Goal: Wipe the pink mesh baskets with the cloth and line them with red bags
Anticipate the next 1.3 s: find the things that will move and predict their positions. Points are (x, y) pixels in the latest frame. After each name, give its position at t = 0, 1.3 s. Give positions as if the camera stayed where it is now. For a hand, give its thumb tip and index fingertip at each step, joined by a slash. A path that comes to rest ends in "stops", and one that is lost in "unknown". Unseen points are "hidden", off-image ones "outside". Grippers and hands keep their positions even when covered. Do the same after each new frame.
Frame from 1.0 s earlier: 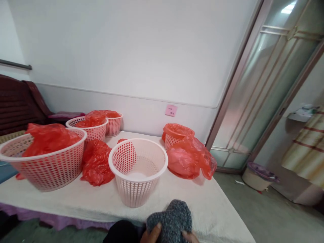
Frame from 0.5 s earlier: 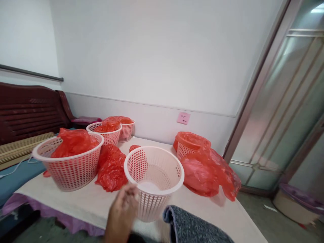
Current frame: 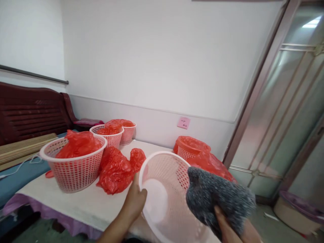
empty pink mesh basket: (170, 199) (177, 215)
left hand: (144, 189)/(145, 171) (149, 221)/(144, 201)

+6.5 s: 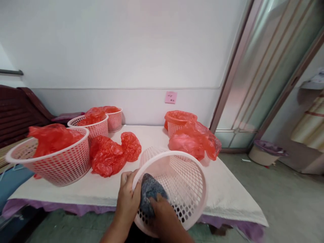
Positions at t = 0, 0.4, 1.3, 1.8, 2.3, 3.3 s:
empty pink mesh basket: (170, 189) (168, 186) (156, 179) (156, 188) (159, 193) (166, 189)
gray cloth: hidden (151, 202) (145, 192) (154, 185) (151, 177) (166, 198)
left hand: (137, 180)/(140, 170) (145, 161)/(151, 154) unknown

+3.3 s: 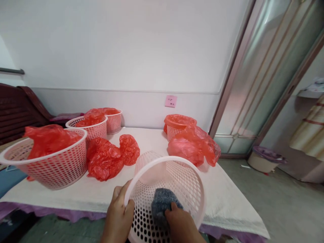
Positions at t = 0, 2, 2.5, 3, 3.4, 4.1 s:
empty pink mesh basket: (164, 196) hidden hidden (171, 200) (167, 201) (165, 198)
gray cloth: (164, 205) (137, 198) (146, 191) (161, 186) (168, 190) (183, 189)
right hand: (177, 216)/(169, 213) (140, 219)/(132, 200) (149, 177)/(146, 170) (158, 190)/(156, 188) (177, 201)/(171, 203) (202, 196)/(192, 193)

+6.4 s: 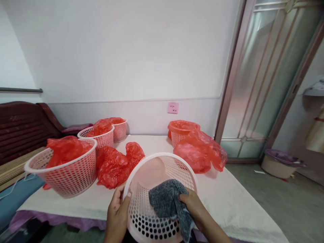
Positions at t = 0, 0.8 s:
gray cloth: (171, 201) (163, 202)
left hand: (131, 190)/(130, 183) (127, 209)/(127, 201)
right hand: (181, 198)/(179, 197) (166, 216)/(162, 217)

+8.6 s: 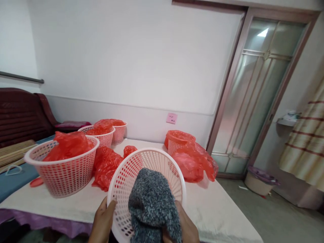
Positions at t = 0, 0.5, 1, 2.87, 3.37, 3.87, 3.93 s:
empty pink mesh basket: (147, 189) (141, 183) (142, 175) (168, 165) (170, 164) (160, 162) (158, 162)
gray cloth: (153, 206) (166, 188) (175, 178) (181, 176) (180, 182) (177, 180) (176, 177)
left hand: (119, 200)/(118, 193) (119, 190)/(118, 186) (123, 177)/(121, 172) (175, 179)/(165, 181) (180, 175)/(170, 179) (151, 176)/(157, 174) (152, 177)/(158, 177)

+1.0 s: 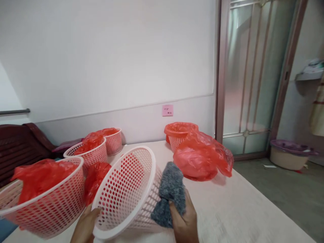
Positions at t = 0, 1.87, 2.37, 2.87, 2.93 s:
empty pink mesh basket: (133, 194) (158, 177) (162, 174) (150, 174) (147, 174)
gray cloth: (170, 194) (184, 182) (186, 188) (181, 186) (179, 183)
left hand: (105, 206)/(105, 197) (169, 198)/(157, 203) (176, 188)/(166, 194) (137, 198)/(147, 192) (140, 200)/(148, 196)
right hand: (171, 200)/(172, 189) (184, 186)/(183, 176) (182, 194)/(180, 189) (179, 188)/(175, 186) (177, 187)/(175, 182)

